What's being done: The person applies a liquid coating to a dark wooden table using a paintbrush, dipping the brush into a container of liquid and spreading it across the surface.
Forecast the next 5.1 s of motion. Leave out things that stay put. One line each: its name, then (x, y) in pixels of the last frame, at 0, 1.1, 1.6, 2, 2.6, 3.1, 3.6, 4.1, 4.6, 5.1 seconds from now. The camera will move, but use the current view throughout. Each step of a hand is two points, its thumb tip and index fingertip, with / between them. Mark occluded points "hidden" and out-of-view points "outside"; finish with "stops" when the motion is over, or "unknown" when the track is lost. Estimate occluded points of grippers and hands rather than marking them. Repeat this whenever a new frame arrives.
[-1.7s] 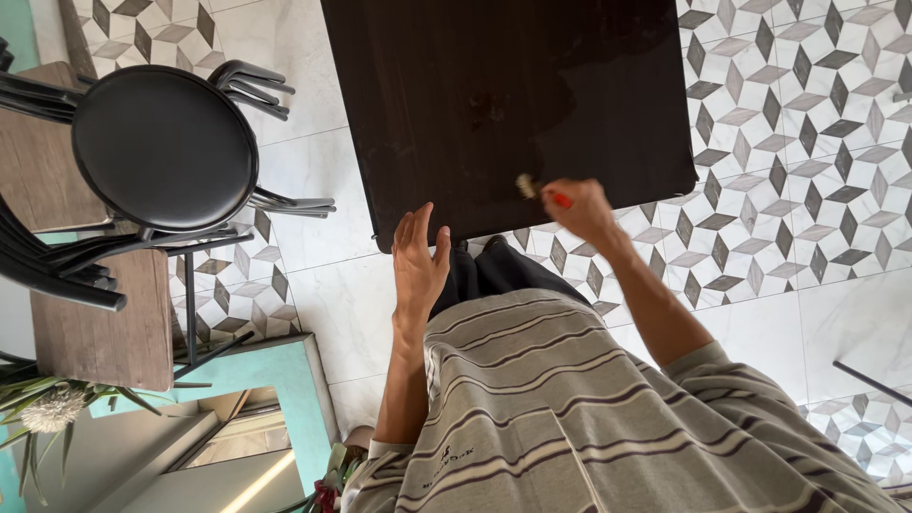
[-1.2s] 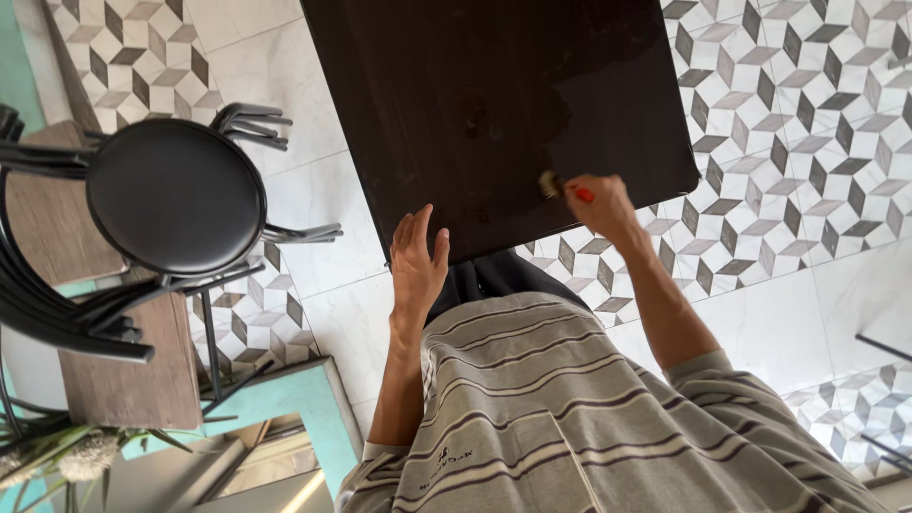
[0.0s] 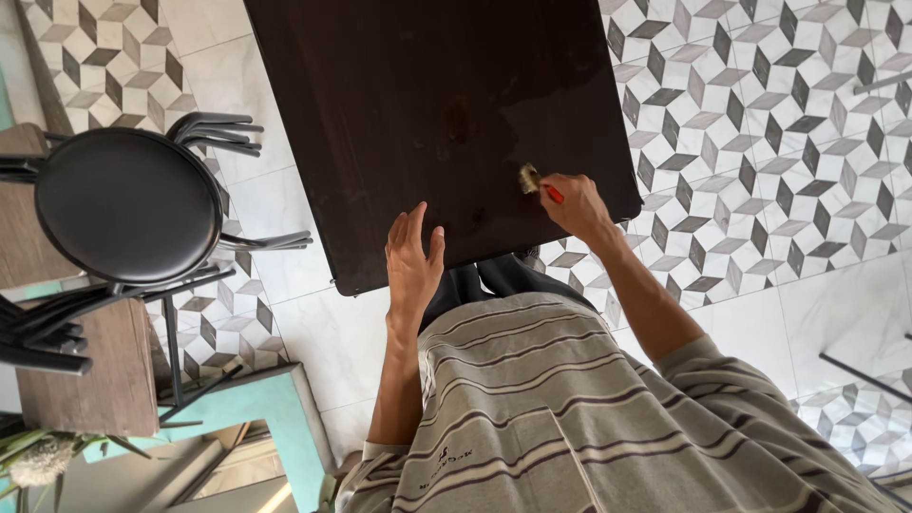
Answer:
paintbrush with red handle: (542, 185) (552, 190) (552, 162) (551, 148) (526, 167) (529, 147) (528, 128) (527, 113) (566, 123) (584, 128)
left hand: (440, 230)/(421, 206) (500, 213)/(480, 189) (500, 223)/(479, 203) (494, 227)/(472, 207) (487, 217)/(465, 196) (476, 205)/(454, 184) (466, 198)/(442, 177) (469, 186)/(447, 166) (486, 182)/(463, 159) (512, 205)/(490, 185)
right hand: (543, 191)/(541, 184) (550, 200)/(547, 191) (551, 172)/(549, 168) (551, 155)/(545, 150) (528, 176)/(522, 171) (532, 156)/(529, 153) (531, 134)/(528, 133) (531, 122)/(527, 118) (571, 127)/(565, 124) (588, 133)/(583, 131)

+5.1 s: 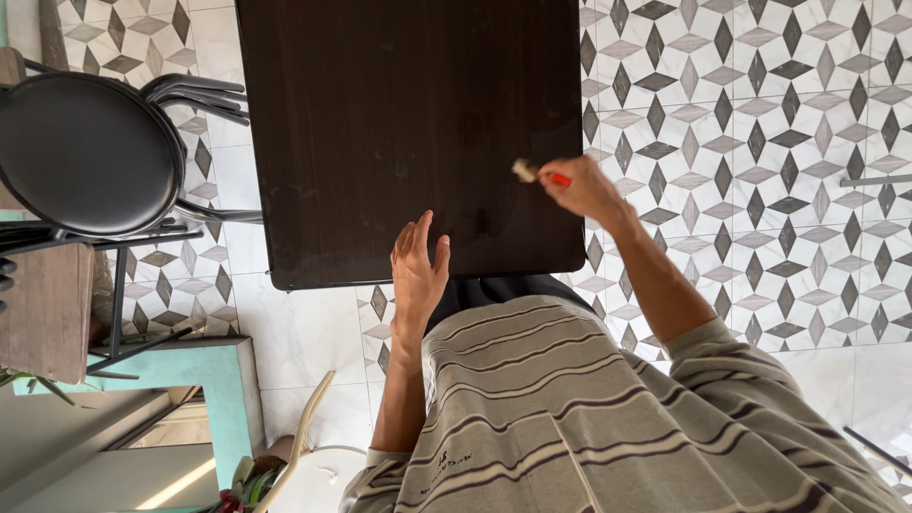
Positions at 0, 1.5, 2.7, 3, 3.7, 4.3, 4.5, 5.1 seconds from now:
paintbrush with red handle: (542, 175) (584, 161) (581, 197) (587, 200) (571, 239) (566, 230) (547, 216) (524, 222)
left hand: (446, 239)/(429, 214) (478, 240)/(462, 215) (496, 240)/(484, 214) (492, 251)/(480, 223) (486, 262)/(474, 236) (470, 267)/(456, 242) (467, 269)/(453, 244) (465, 273)/(449, 249)
right hand: (544, 181)/(540, 178) (587, 166)/(584, 164) (579, 207)/(575, 198) (586, 209)/(582, 206) (573, 252)/(568, 245) (568, 236)/(563, 236) (545, 225)/(540, 217) (522, 235)/(519, 228)

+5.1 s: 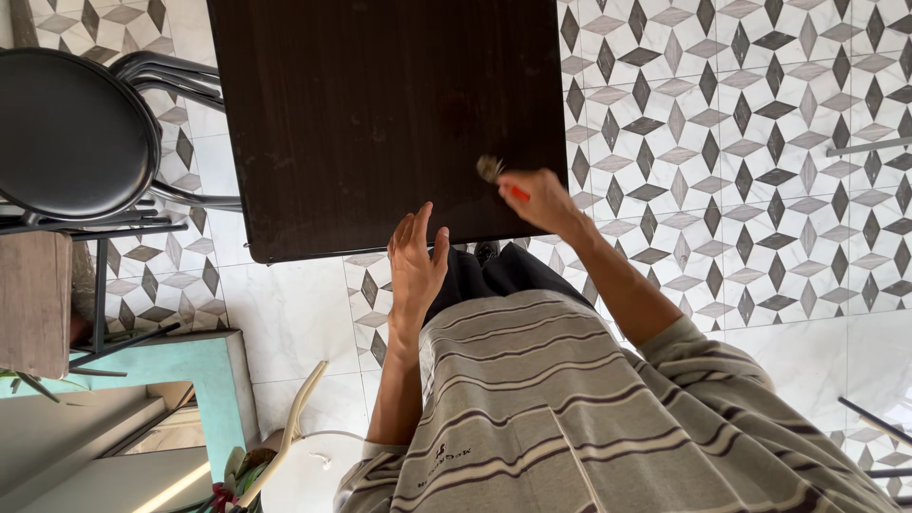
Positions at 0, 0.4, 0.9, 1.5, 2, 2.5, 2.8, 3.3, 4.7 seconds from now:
paintbrush with red handle: (503, 181) (518, 196) (541, 219) (553, 235) (562, 237) (522, 217) (489, 209) (492, 226) (455, 227)
left hand: (443, 231)/(426, 207) (448, 239)/(431, 215) (446, 248)/(429, 223) (448, 266)/(435, 240) (440, 270)/(427, 243) (425, 279)/(410, 253) (413, 287)/(397, 261) (406, 292)/(390, 267) (375, 303)/(355, 281)
right hand: (502, 194)/(499, 188) (517, 206)/(514, 202) (540, 225)/(537, 221) (555, 245)/(550, 237) (569, 251)/(563, 243) (520, 224)/(518, 219) (485, 218)/(483, 212) (490, 236)/(487, 227) (459, 236)/(455, 229)

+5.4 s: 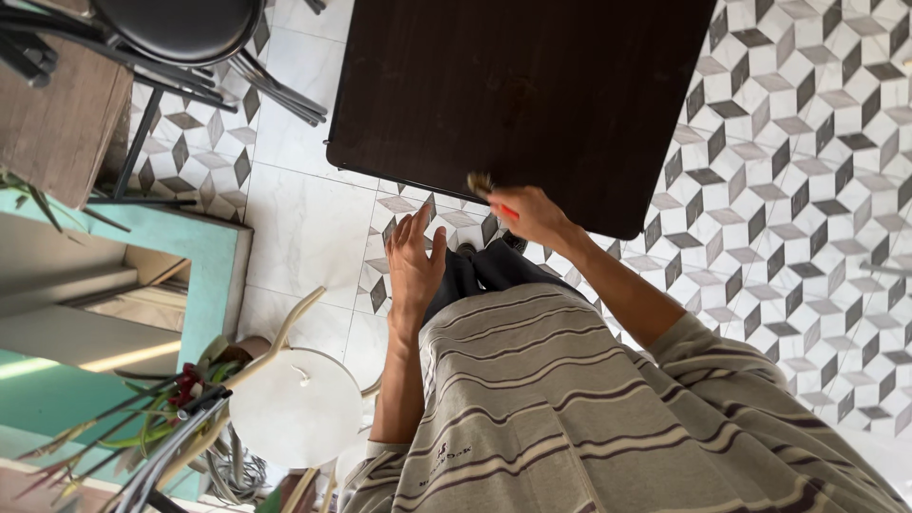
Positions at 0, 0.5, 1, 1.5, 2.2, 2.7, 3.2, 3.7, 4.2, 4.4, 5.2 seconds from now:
paintbrush with red handle: (493, 197) (480, 194) (465, 198) (447, 178) (453, 153) (422, 148) (403, 145) (384, 147) (359, 148) (372, 148) (350, 147)
left hand: (439, 230)/(427, 204) (431, 238)/(414, 219) (409, 242)/(392, 225) (389, 241)/(371, 224) (368, 233)/(349, 215) (350, 219)/(333, 200) (340, 208)/(323, 190) (329, 213)/(311, 194) (312, 221)/(296, 205) (305, 224)/(289, 210) (299, 228)/(280, 212)
right hand: (491, 210)/(487, 204) (482, 206)/(477, 201) (467, 209)/(459, 203) (451, 188)/(445, 182) (454, 160)/(453, 160) (422, 157)/(424, 157) (406, 156)/(404, 155) (387, 155)/(384, 154) (363, 155)/(361, 154) (371, 152)/(370, 150) (354, 152)/(349, 148)

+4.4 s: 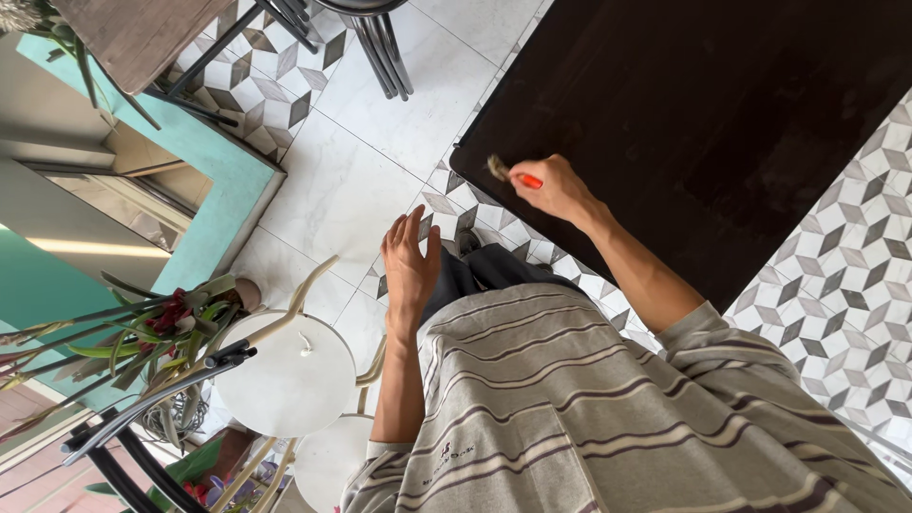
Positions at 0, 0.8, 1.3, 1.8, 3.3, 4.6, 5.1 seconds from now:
paintbrush with red handle: (513, 175) (488, 164) (504, 158) (512, 140) (565, 113) (666, 182) (663, 165)
left hand: (433, 229)/(420, 207) (423, 229)/(408, 206) (428, 220)/(414, 198) (437, 208)/(424, 185) (495, 187)/(483, 160) (563, 189)/(561, 162) (566, 181)/(565, 154)
right hand: (512, 179)/(510, 176) (490, 171)/(485, 165) (505, 164)/(501, 156) (510, 142)/(506, 136) (565, 119)/(560, 113) (663, 189)/(663, 182) (663, 172)/(659, 169)

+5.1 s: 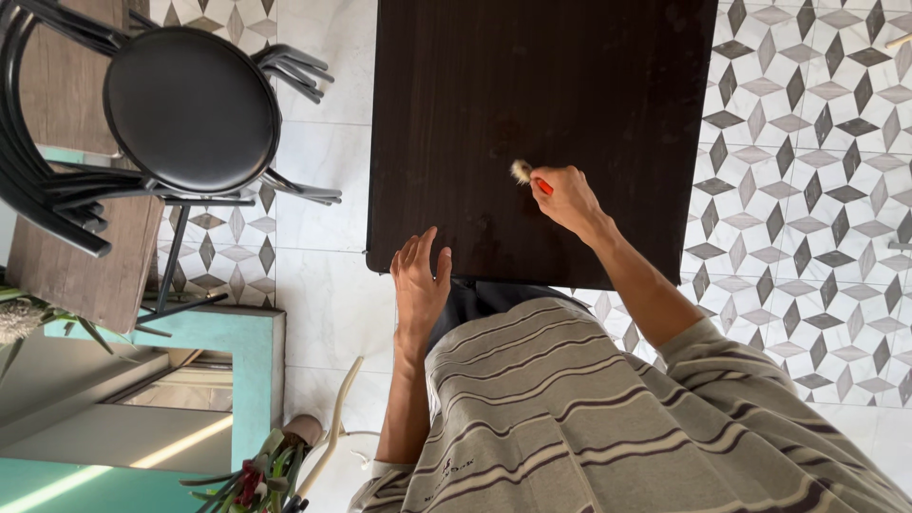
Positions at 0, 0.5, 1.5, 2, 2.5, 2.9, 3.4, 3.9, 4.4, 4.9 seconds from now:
paintbrush with red handle: (532, 178) (529, 175) (521, 166) (456, 195) (484, 215) (486, 212) (457, 134) (454, 87) (466, 85) (463, 32)
left hand: (447, 251)/(433, 230) (459, 218)/(446, 196) (398, 169)/(392, 141) (336, 155)/(338, 125) (384, 151)/(393, 119) (388, 136)/(400, 106) (381, 27)/(406, 1) outside outside outside
right hand: (534, 184)/(532, 182) (528, 179)/(526, 175) (509, 181)/(518, 166) (442, 207)/(451, 193) (465, 225)/(476, 213) (467, 221)/(478, 211) (435, 137)/(451, 129) (433, 86)/(449, 79) (441, 86)/(458, 78) (441, 36)/(457, 24)

